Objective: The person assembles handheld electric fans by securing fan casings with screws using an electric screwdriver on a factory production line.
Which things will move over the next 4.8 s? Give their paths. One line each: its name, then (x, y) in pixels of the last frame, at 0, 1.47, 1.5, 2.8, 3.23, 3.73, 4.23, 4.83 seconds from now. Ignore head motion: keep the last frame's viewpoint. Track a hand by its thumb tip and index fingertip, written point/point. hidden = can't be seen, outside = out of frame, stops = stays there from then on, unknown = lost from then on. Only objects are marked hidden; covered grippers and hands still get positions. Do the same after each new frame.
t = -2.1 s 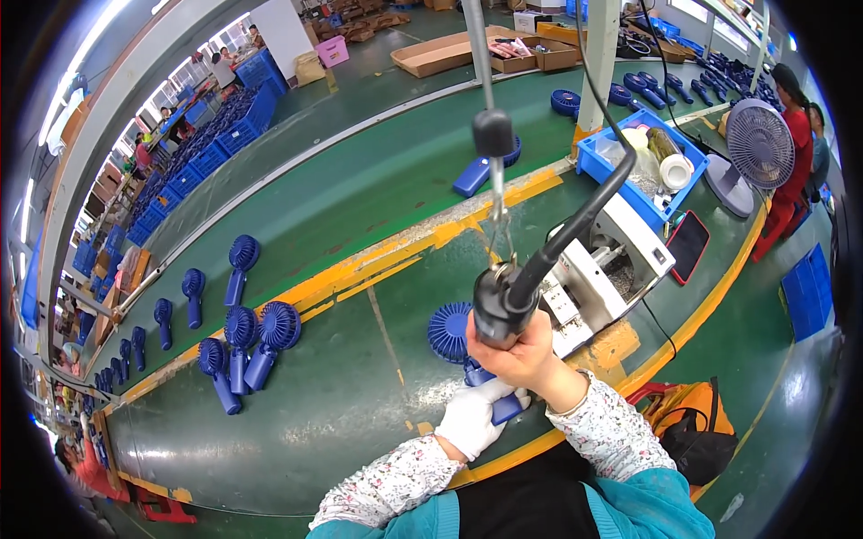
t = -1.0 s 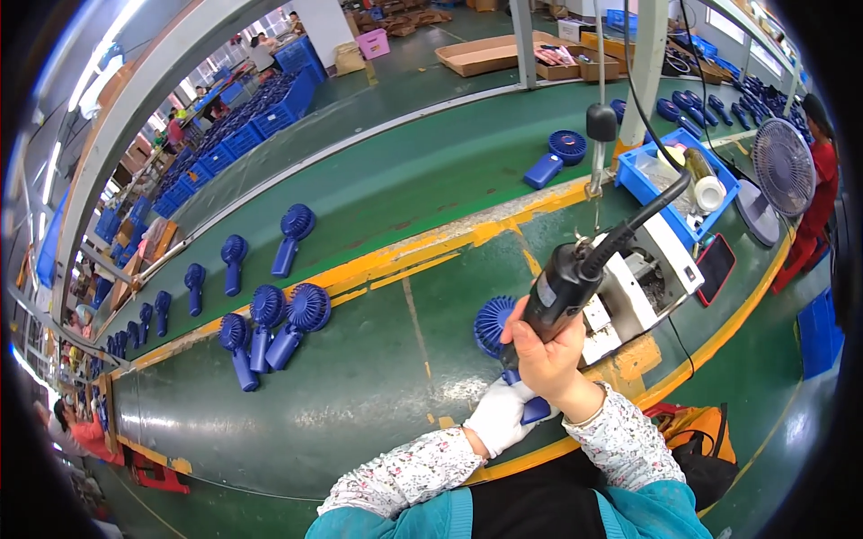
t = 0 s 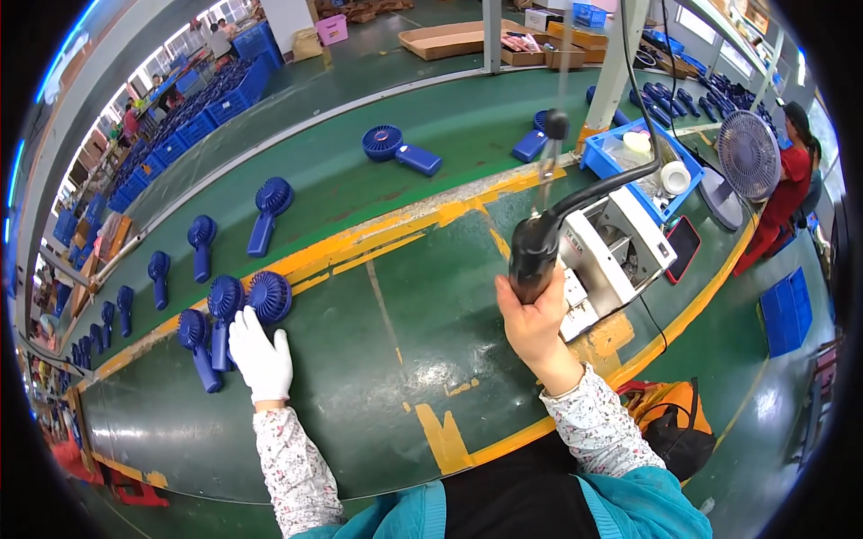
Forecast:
black electric screwdriver: (533, 259) (587, 260) (587, 260) (523, 299) (576, 241) (505, 296) (572, 308) (496, 306)
blue handheld fan: (266, 310) (493, 327) (493, 327) (484, 353) (465, 354) (447, 366) (391, 309) (370, 152)
blue handheld fan: (270, 212) (270, 212) (270, 212) (270, 212) (270, 212) (270, 212) (270, 212) (321, 175)
left hand: (275, 333)/(244, 307) (506, 365)/(510, 354) (506, 365)/(511, 355) (510, 389)/(513, 378) (493, 371)/(495, 361) (501, 408)/(501, 390) (423, 312)/(421, 305) (334, 188)/(336, 180)
right hand: (497, 282)/(534, 249) (556, 303)/(550, 227) (554, 302)/(548, 227) (484, 338)/(497, 280) (518, 262)/(557, 230) (454, 325)/(472, 292) (526, 350)/(536, 264) (412, 349)/(454, 294)

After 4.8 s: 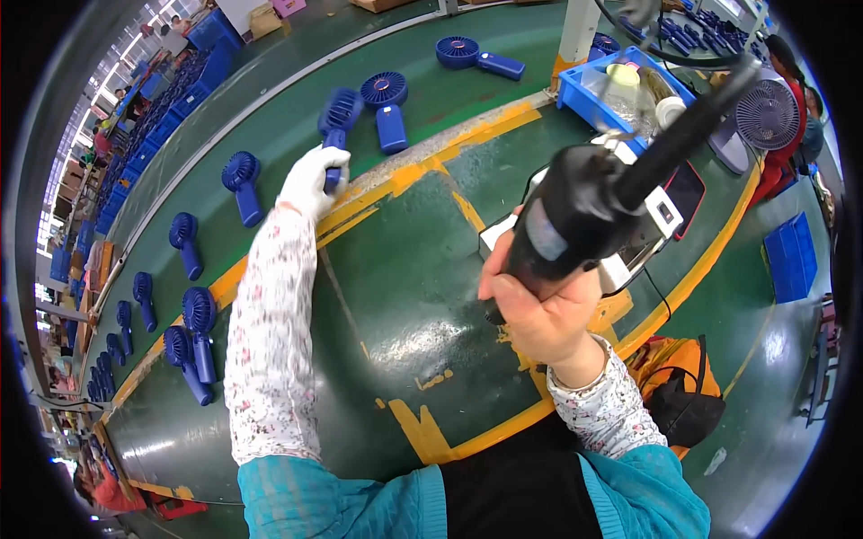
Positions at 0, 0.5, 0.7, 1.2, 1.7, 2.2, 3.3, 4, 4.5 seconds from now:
black electric screwdriver: (560, 229) (588, 180) (581, 224) (568, 239) (502, 252) (592, 198) (603, 255) (521, 330) (546, 319)
blue handheld fan: (336, 135) (437, 322) (440, 318) (447, 329) (445, 331) (452, 329) (419, 236) (407, 86) (407, 86)
blue handheld fan: (243, 183) (243, 183) (243, 183) (243, 183) (243, 183) (243, 183) (243, 183) (243, 183) (320, 108)
left hand: (341, 155)/(339, 149) (475, 344)/(473, 321) (491, 342)/(487, 326) (493, 347)/(485, 333) (494, 350)/(490, 336) (484, 344)/(487, 328) (438, 254)/(431, 244) (369, 129)/(355, 112) (359, 142)/(344, 132)
right hand: (480, 286)/(512, 225) (514, 215)/(551, 180) (513, 264)/(538, 188) (504, 281)/(533, 203) (444, 296)/(467, 251) (520, 226)/(567, 188) (562, 304)/(556, 197) (483, 384)/(477, 315) (508, 375)/(501, 291)

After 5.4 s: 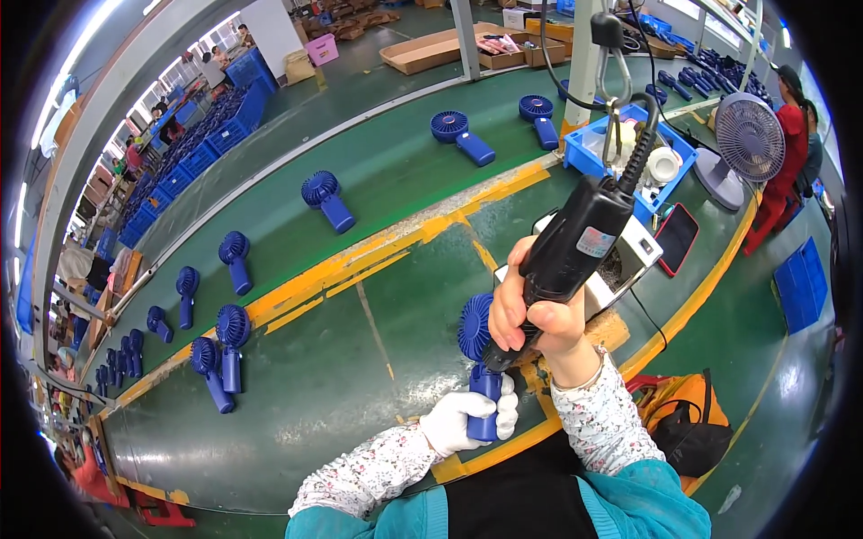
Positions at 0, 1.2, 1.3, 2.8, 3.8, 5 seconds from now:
black electric screwdriver: (569, 256) (557, 262) (556, 262) (564, 272) (496, 300) (500, 282)
blue handheld fan: (484, 364) (482, 345) (482, 345) (446, 359) (441, 362) (439, 171)
left hand: (484, 406)/(505, 386) (510, 371)/(512, 365) (510, 371)/(512, 365) (503, 377)/(501, 371) (506, 404)/(509, 392) (429, 208)/(432, 205)
right hand: (534, 313)/(511, 251) (504, 299)/(520, 245) (503, 298)/(518, 246) (504, 289)/(532, 248) (447, 332)/(460, 295) (452, 327)/(479, 285)

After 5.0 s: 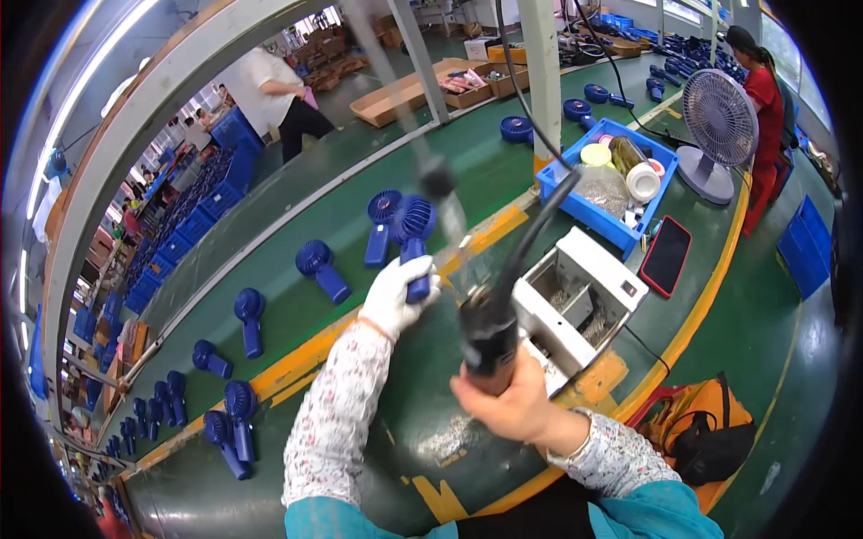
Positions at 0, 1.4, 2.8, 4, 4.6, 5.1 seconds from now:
black electric screwdriver: (488, 340) (467, 365) (507, 370) (492, 314) (447, 368) (465, 377)
blue handheld fan: (414, 243) (384, 208) stops
blue handheld fan: (382, 222) (429, 427) (354, 359) (275, 298) stops
blue handheld fan: (321, 269) (321, 269) (321, 269) (392, 440) (397, 445) (391, 451)
left hand: (415, 271)/(418, 267) (487, 437)/(490, 431) (396, 370)/(384, 355) (449, 445)/(454, 427) (476, 464)/(477, 444) (454, 448)/(458, 440)
right hand: (449, 389)/(469, 346) (430, 399)/(439, 360) (441, 407)/(456, 350) (440, 345)/(478, 300) (399, 403)/(425, 371) (408, 407)/(432, 369)

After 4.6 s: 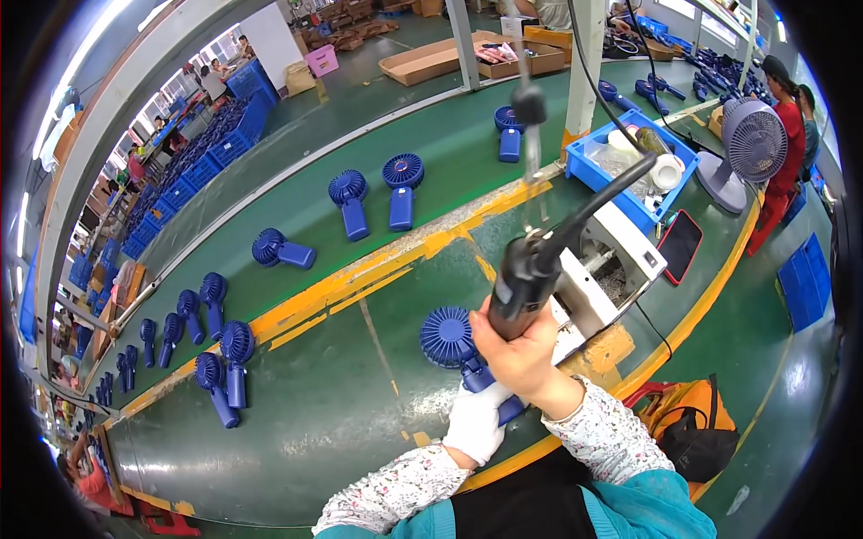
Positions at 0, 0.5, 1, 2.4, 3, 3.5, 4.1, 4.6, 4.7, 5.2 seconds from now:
black electric screwdriver: (519, 290) (543, 294) (538, 291) (489, 340) (538, 305) (533, 295) (439, 319) (527, 277) (529, 262) (492, 313)
blue handheld fan: (467, 361) (464, 365) (463, 366) (526, 139) (526, 139) (526, 139) (526, 139) (526, 139) (526, 139) hidden
blue handheld fan: (349, 202) (349, 202) (349, 202) (349, 202) (332, 219) (425, 384) (445, 415) (442, 402) (424, 405) (432, 392)
left hand: (512, 402)/(515, 381) (497, 382)/(500, 376) (514, 401)/(513, 388) (455, 167)/(441, 150) (347, 234)/(351, 242) (480, 406)/(479, 391) (477, 424)/(478, 410) (460, 405)/(469, 394) (458, 409)/(467, 393) (497, 432)/(501, 415)
right hand: (470, 320)/(496, 292) (484, 322)/(513, 284) (480, 322)/(508, 272) (428, 390)/(447, 326) (467, 335)/(509, 283) (468, 325)/(498, 274) (409, 363)/(435, 310) (465, 312)/(528, 257) (474, 292)/(528, 247) (434, 347)/(457, 304)

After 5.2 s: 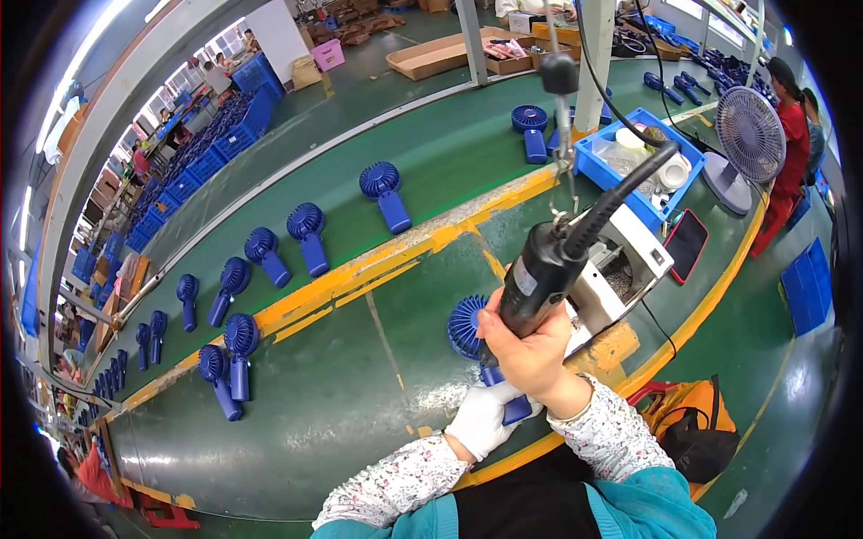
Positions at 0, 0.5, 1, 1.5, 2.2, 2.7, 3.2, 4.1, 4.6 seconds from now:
black electric screwdriver: (535, 286) (516, 299) (563, 300) (505, 299) (560, 265) (510, 304) (577, 266) (471, 320) (444, 376)
blue handheld fan: (488, 357) (494, 359) (464, 281) (495, 137) stops
blue handheld fan: (384, 193) (384, 193) (384, 193) (421, 169) (461, 354) (450, 367) (452, 366) (451, 377) (432, 171)
left hand: (529, 405)/(532, 388) (523, 408)/(528, 395) (446, 332)/(467, 316) (433, 201)/(420, 182) (502, 384)/(500, 371) (504, 406)/(510, 397) (485, 389)/(489, 378) (496, 438)/(499, 419) (425, 203)/(391, 183)
right hand: (482, 318)/(504, 278) (475, 338)/(489, 288) (505, 344)/(527, 296) (471, 339)/(490, 279) (502, 291)/(531, 247) (451, 336)/(481, 303) (500, 289)/(548, 251) (420, 355)/(440, 324) (397, 417)/(416, 359)

